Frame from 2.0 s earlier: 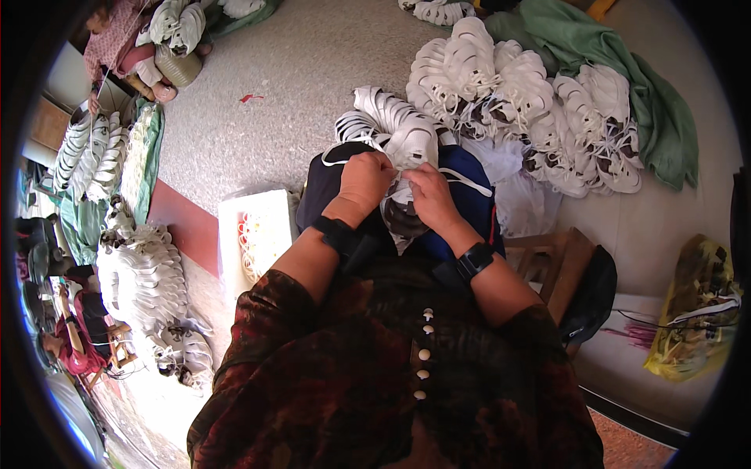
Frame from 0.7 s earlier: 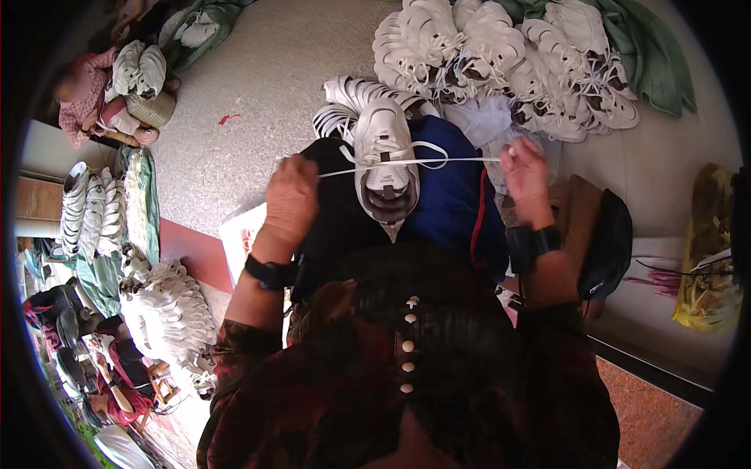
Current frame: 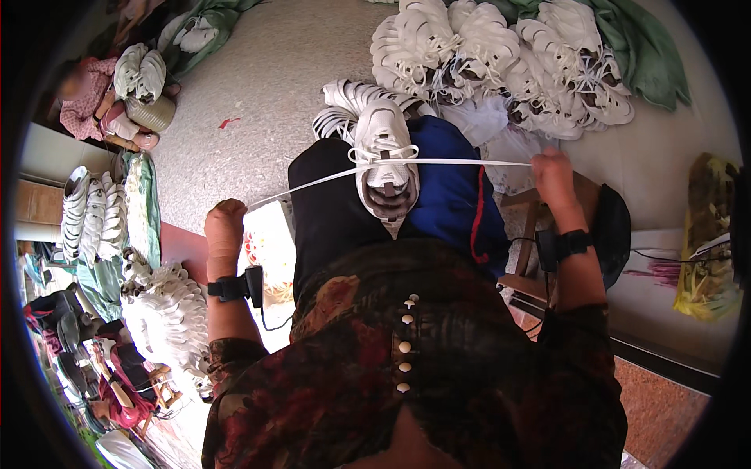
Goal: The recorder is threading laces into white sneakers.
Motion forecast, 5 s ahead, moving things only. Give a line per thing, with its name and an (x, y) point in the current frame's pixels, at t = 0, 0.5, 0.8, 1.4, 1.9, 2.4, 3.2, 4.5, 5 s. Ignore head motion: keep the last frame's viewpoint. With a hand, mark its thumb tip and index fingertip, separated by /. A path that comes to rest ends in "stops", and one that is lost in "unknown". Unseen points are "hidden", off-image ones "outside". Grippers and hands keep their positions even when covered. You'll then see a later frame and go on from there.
white sneaker upper: (385, 159) (385, 159) (387, 152) (384, 145) (384, 157) (379, 155) (384, 152) (380, 159) (424, 139)
white shoelace: (393, 161) (393, 158) (394, 154) (399, 152) (387, 156) (365, 178) (387, 156) (397, 154) (445, 127)
left hand: (243, 210)/(241, 210) (364, 177)/(366, 179) (394, 174)/(395, 177) (399, 173)/(399, 176) (338, 186)/(338, 191) (358, 161)/(358, 159) (367, 167)/(364, 163) (320, 157)/(316, 153) (398, 205)/(402, 195)
right hand: (536, 165)/(538, 167) (424, 160)/(429, 163) (415, 163)/(419, 165) (409, 172)/(413, 170) (408, 168)/(417, 172) (378, 178)/(374, 181) (380, 176)/(374, 174) (403, 210)/(404, 203) (437, 185)/(436, 164)

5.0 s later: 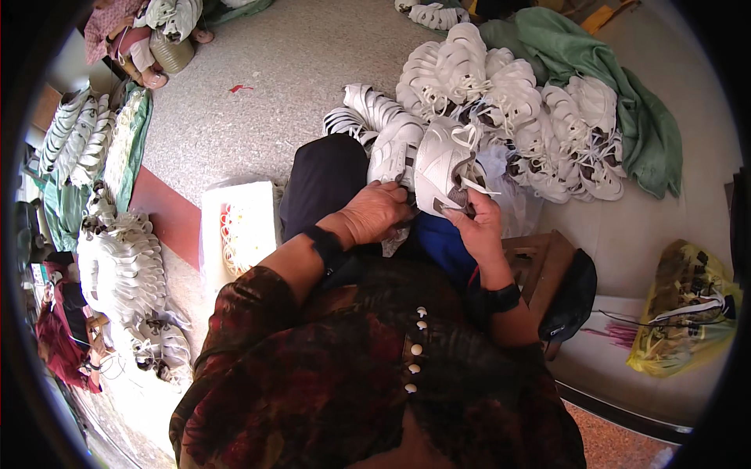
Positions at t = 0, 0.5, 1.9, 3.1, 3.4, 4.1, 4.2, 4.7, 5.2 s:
white sneaker upper: (445, 166) (484, 155) hidden hidden hidden hidden hidden hidden hidden
white sneaker upper: (394, 162) (367, 168) (407, 153) (400, 170) stops
left hand: (399, 220)/(406, 212) (313, 188)/(315, 166) (407, 165)/(396, 143) (317, 166)/(319, 158) (267, 241)/(269, 240) (268, 228)/(271, 231) (269, 228)/(272, 232) (276, 234)/(277, 234) (259, 238)/(260, 239)
right hand: (445, 212)/(449, 192) (496, 174)/(500, 160) (405, 175)/(425, 157) (458, 176)/(463, 164) (463, 180)/(471, 166) (474, 183)/(478, 170) (475, 184)/(480, 171) (473, 181)/(478, 168) (467, 179)/(474, 166)

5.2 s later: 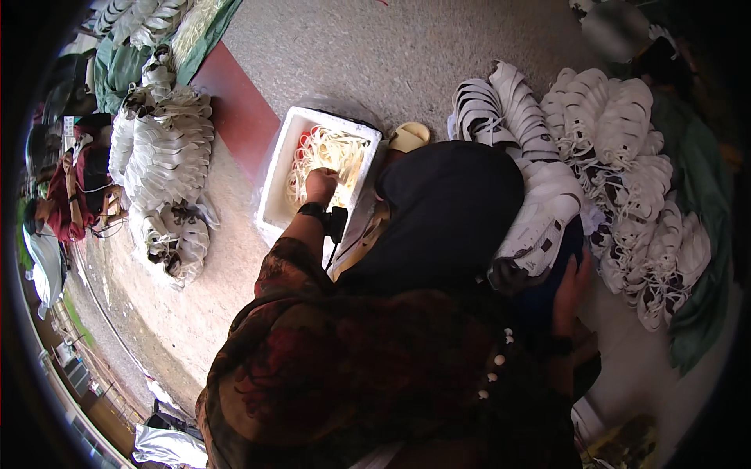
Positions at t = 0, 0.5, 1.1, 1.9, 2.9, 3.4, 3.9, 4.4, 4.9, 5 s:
white sneaker upper: (535, 232) (535, 232) (535, 232) (535, 232) (521, 225) (525, 229) (528, 231) (533, 230) (537, 235) (537, 235)
white shoelace: hidden (335, 173) (557, 293) (545, 253) (536, 199) (542, 207) (542, 210) (557, 215) stops
left hand: (334, 175)/(335, 176) (331, 121)/(335, 129) (551, 274)/(557, 264) (548, 264)/(547, 258) (532, 197)/(529, 192) (537, 200)/(538, 198) (538, 201)/(538, 199) (536, 206)/(535, 199) (517, 185)/(512, 185) (480, 157)/(477, 154)
right hand: (573, 258)/(584, 247) (571, 247)/(583, 238) (578, 311)/(560, 300) (542, 261)/(541, 260) (539, 206)/(543, 205) (540, 214)/(549, 212) (545, 211)/(554, 212) (570, 229)/(571, 225) (583, 235)/(583, 234) (620, 260)/(620, 258)

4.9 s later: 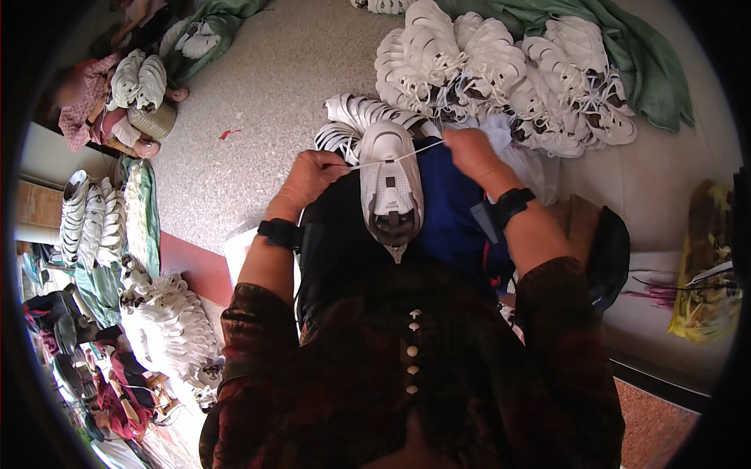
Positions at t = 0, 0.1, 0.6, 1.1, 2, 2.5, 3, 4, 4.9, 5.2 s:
white shoelace: (397, 158) (398, 157) (400, 161) (369, 168) (352, 175) (319, 179) (325, 184) (355, 166) (442, 149) (446, 155)
left hand: (345, 170)/(344, 173) (301, 180)/(300, 180) (183, 254)/(184, 257) (179, 308)/(179, 311) (278, 265)/(277, 262) (384, 168)/(389, 166) (393, 173)/(389, 172) (297, 201)/(298, 205) (369, 158)/(367, 156) (384, 160)/(377, 161)
right hand: (450, 143)/(450, 143) (512, 122)/(512, 122) (645, 169)/(644, 174) (453, 155)/(458, 160) (388, 163)/(395, 158) (394, 172)/(398, 166) (405, 174)/(395, 166) (424, 152)/(420, 149) (389, 168)/(384, 160) (399, 167)/(394, 164)

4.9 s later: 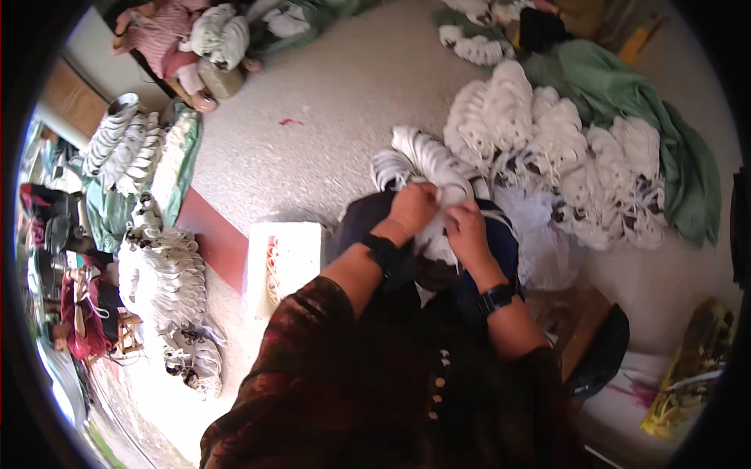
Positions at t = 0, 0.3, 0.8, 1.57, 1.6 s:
white shoelace: (498, 218) (499, 225) (504, 223) (460, 203) (464, 201)
left hand: (429, 204)/(428, 201) (442, 210)/(436, 208) (444, 214)/(440, 209) (424, 216)/(418, 213) (426, 217)/(420, 213)
right hand: (445, 219)/(444, 211) (454, 221)/(451, 217) (448, 216)/(448, 210) (495, 201)/(496, 203) (504, 199)/(504, 201)

